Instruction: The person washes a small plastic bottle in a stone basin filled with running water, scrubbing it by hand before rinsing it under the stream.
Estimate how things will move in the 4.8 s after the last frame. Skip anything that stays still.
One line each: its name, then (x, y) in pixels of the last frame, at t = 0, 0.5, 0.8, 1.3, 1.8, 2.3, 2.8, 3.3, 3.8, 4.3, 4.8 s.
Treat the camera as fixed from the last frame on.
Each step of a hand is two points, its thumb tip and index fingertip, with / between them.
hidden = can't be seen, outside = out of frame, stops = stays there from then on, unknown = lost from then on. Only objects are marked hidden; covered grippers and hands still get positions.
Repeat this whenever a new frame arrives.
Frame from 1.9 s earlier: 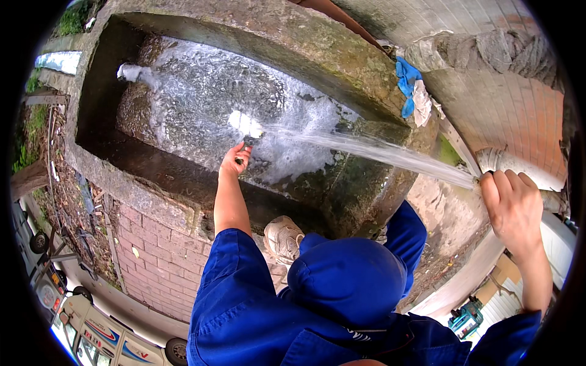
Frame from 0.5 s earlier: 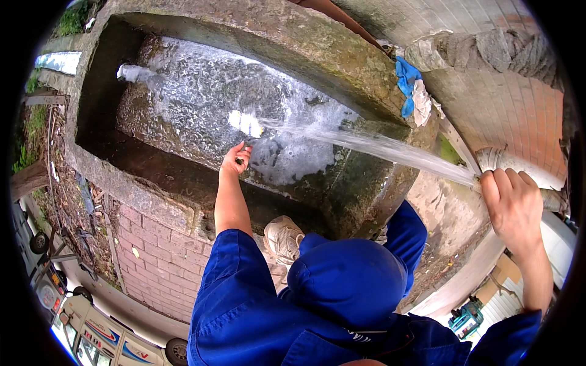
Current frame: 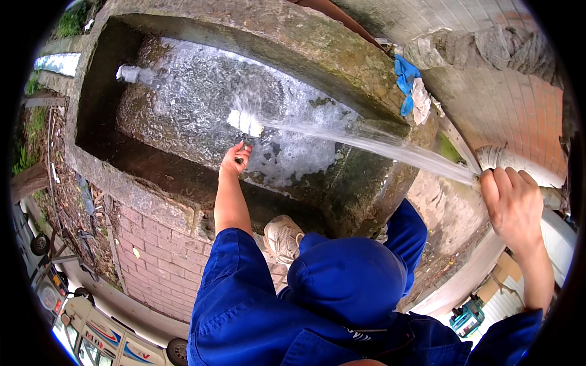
small white paint roller: (245, 124) (245, 124) (245, 124) (245, 124) (245, 124) (243, 128) (238, 134) stops

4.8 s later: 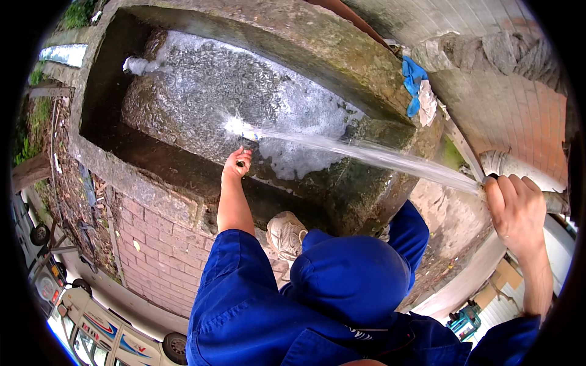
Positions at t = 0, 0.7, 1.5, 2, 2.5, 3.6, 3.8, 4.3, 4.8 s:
small white paint roller: (243, 130) (242, 130) (242, 134) (240, 139) (239, 139) (243, 128) (246, 125) (249, 120) (251, 120)
left hand: (241, 146)/(248, 149) (241, 145)/(249, 148) (240, 149)/(249, 151) (238, 153)/(247, 155) (239, 153)/(247, 155) (243, 140)/(245, 146) (244, 138)/(245, 143) (246, 134)/(252, 138) (247, 134)/(254, 138)

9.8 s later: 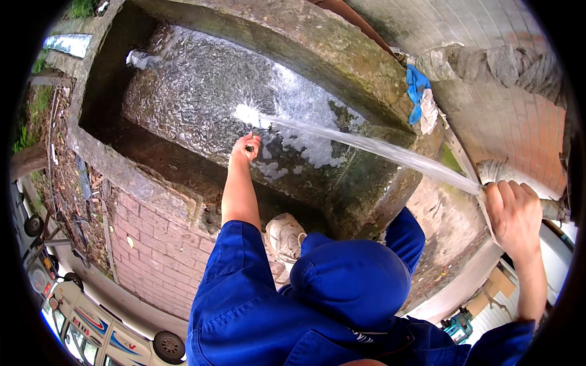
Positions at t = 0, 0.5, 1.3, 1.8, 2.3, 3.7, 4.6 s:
small white paint roller: (253, 117) (254, 114) (260, 104) (264, 97) (266, 96) (272, 88) (273, 89)
left hand: (251, 132)/(255, 136) (253, 128)/(255, 133) (258, 118)/(260, 123) (263, 111)/(266, 117) (264, 109)/(267, 115) (273, 101)/(276, 106) (275, 104)/(278, 109)
right hand: (495, 201)/(501, 201) (496, 197)/(499, 197) (497, 195)/(500, 193) (497, 194)/(500, 189) (498, 191)/(499, 186) (499, 188)/(501, 182) (499, 186)/(501, 187)

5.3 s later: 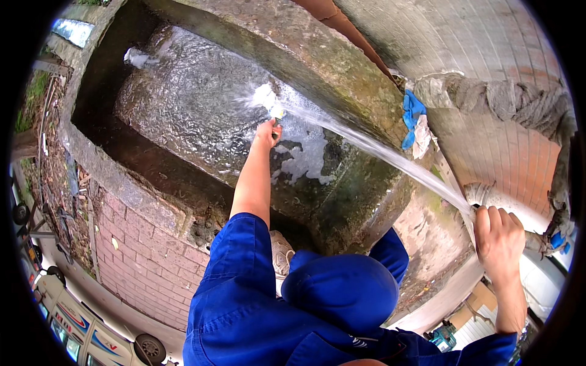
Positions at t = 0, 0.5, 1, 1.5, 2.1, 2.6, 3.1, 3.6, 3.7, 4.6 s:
small white paint roller: (269, 102) (268, 103) (268, 103) (267, 103) (265, 104) (255, 123) (241, 158) (245, 113) (243, 127) (242, 137)
left hand: (273, 119)/(274, 122) (267, 117)/(272, 122) (267, 117)/(271, 123) (267, 117)/(272, 123) (265, 118)/(270, 124) (255, 140)/(260, 145) (255, 177)/(245, 180) (256, 134)/(247, 142) (253, 145)/(246, 153) (248, 159)/(240, 166)

